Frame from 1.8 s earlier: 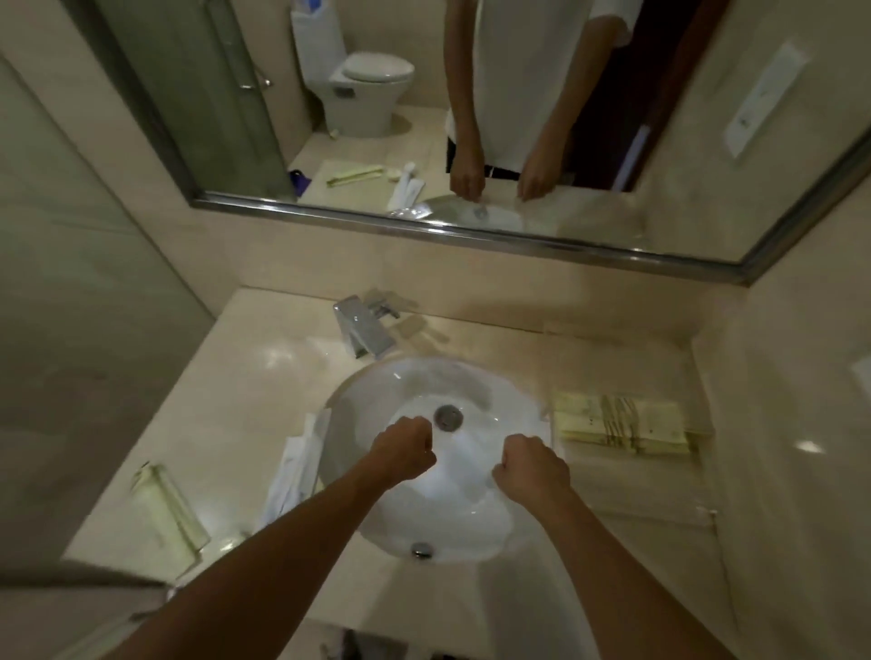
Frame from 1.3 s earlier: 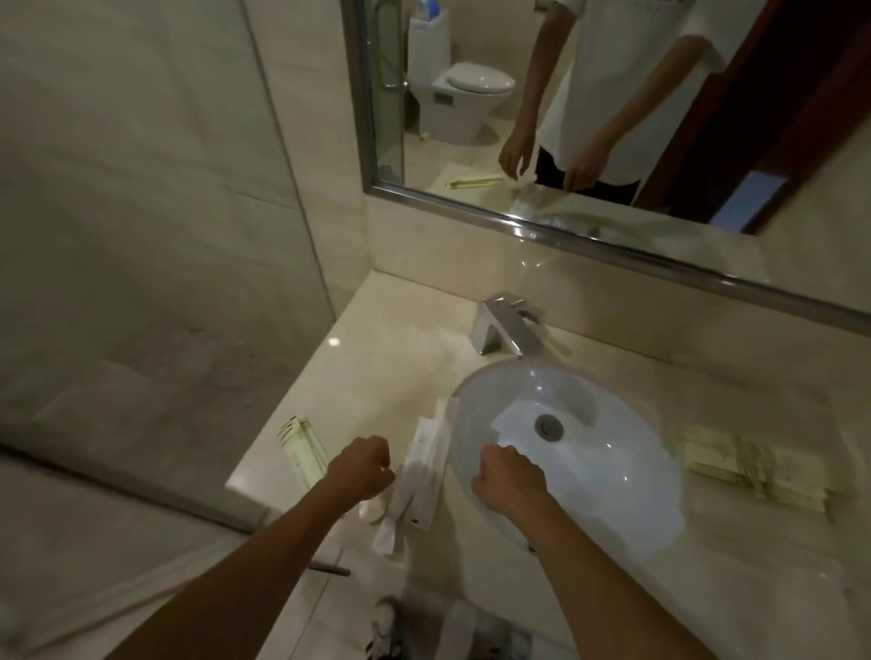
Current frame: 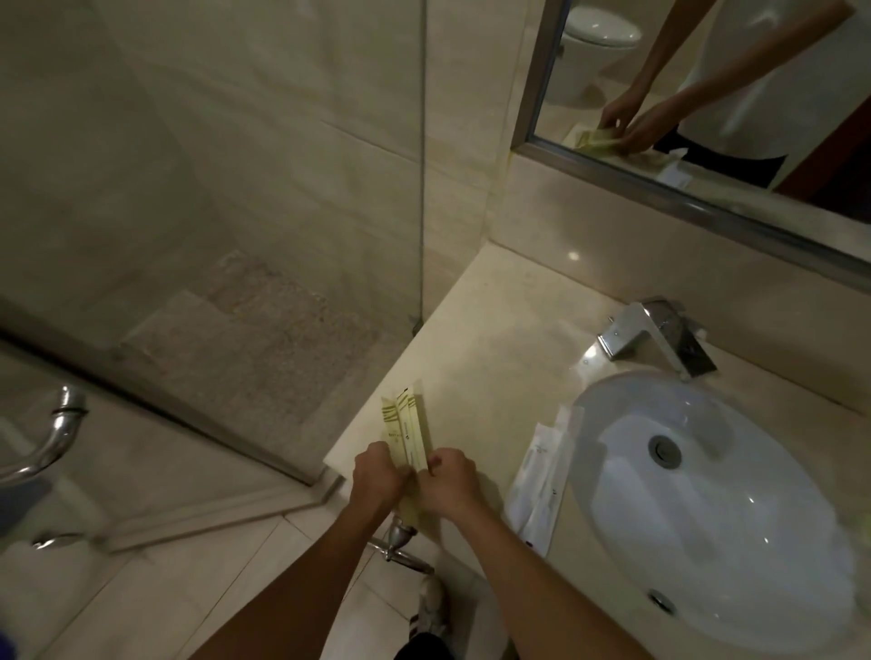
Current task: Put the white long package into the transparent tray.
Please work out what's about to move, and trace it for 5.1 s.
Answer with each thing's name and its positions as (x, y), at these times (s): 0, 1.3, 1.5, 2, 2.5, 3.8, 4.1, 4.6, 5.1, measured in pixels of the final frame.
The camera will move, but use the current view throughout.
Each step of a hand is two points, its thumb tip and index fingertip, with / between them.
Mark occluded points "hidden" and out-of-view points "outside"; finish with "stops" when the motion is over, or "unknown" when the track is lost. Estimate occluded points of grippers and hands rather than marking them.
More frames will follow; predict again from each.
long yellow packet: (399, 456) (845, 551) outside outside outside outside outside outside outside
long yellow packet: (416, 446) outside outside outside outside hidden hidden hidden hidden
left hand: (412, 464)/(399, 460) outside/(870, 569) outside outside outside outside outside outside outside
right hand: (423, 468)/(420, 467) outside outside outside outside outside outside outside outside

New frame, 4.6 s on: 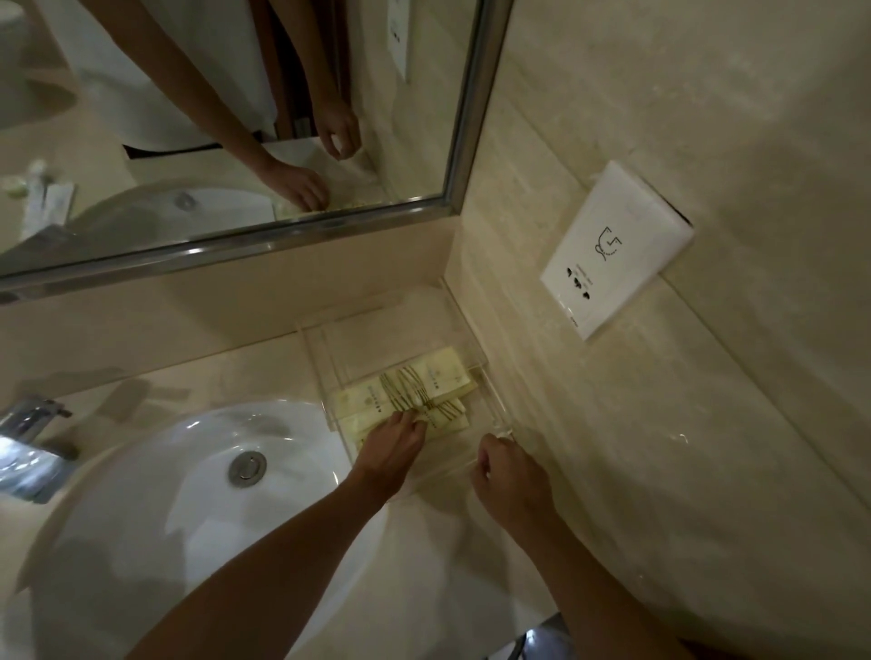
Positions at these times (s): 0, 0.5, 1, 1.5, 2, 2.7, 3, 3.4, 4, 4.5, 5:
long yellow packet: (427, 423) (412, 432) stops
long white package: outside outside outside outside outside outside outside outside (239, 546) (389, 458) (438, 453)
long white package: outside outside outside outside outside outside outside outside (337, 518) (474, 456) (500, 447)
left hand: (395, 462)/(408, 438) (381, 442)/(383, 435) (184, 544)/(191, 533) outside outside outside outside outside (232, 560)/(231, 562) (378, 470)/(378, 470) (424, 446)/(434, 432)
right hand: (480, 459)/(483, 459) (462, 449)/(461, 451) (315, 480)/(316, 481) (140, 643)/(149, 645) outside outside outside outside (349, 531)/(354, 540) (479, 467)/(494, 482) (504, 465)/(520, 476)

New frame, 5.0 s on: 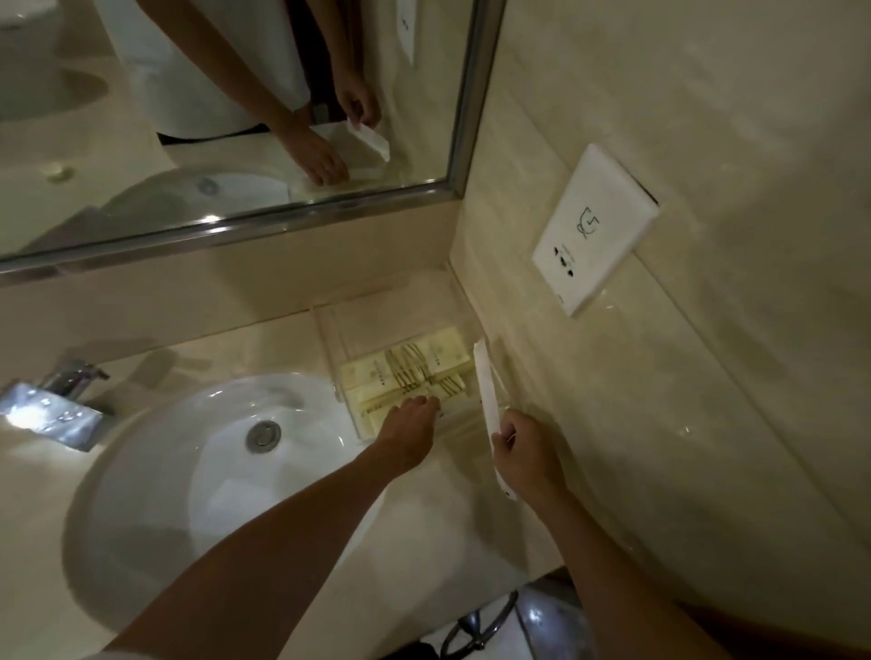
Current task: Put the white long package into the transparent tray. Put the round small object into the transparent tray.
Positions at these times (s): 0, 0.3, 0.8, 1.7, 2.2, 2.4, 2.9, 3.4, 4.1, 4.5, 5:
long white package: (493, 418) (495, 417) (481, 397) (430, 423) stops
small round soap: outside outside outside outside outside outside outside outside outside outside (300, 537)
left hand: (424, 417)/(435, 405) (440, 425)/(454, 413) (431, 423)/(439, 419) (376, 449)/(379, 442) (363, 432)/(365, 434) (333, 444)/(337, 443) (179, 537)/(189, 530) outside outside outside (241, 523)/(237, 530)
right hand: (498, 435)/(510, 444) (501, 436)/(515, 443) (497, 419)/(506, 424) (451, 408)/(434, 411) (435, 411)/(423, 417) (402, 426)/(392, 431) (257, 506)/(252, 508) outside outside outside (316, 524)/(333, 483)

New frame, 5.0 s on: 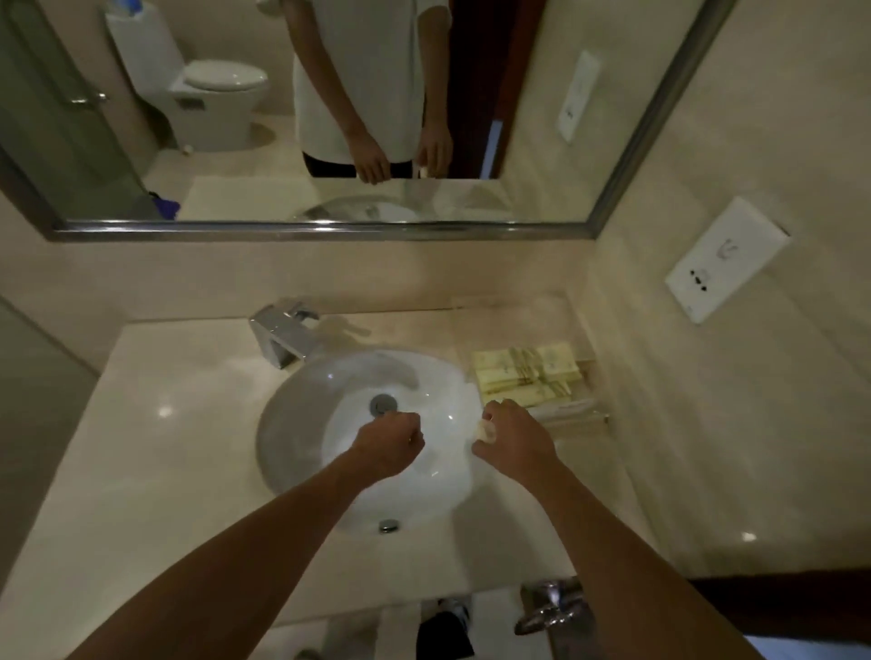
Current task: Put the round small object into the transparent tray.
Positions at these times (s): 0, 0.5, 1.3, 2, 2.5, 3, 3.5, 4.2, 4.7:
small round soap: (485, 431) (595, 375) (598, 360) (617, 350) (618, 339) stops
transparent tray: (538, 389) (538, 389) (538, 389) (538, 389) (538, 388) (535, 386) (530, 366) (524, 339) (525, 336)
left hand: (418, 430)/(410, 438) (512, 403)/(504, 405) (513, 408)/(498, 400) (512, 419)/(504, 415) (512, 432)/(506, 410) (502, 445)/(499, 420) (493, 423)/(488, 398) (489, 393)/(494, 372) (488, 390)/(489, 376)
right hand: (474, 443)/(485, 420) (571, 394)/(578, 387) (575, 390)/(585, 375) (579, 403)/(583, 401) (594, 427)/(586, 395) (590, 434)/(585, 408) (585, 410)/(576, 387) (576, 383)/(568, 367) (562, 385)/(564, 366)

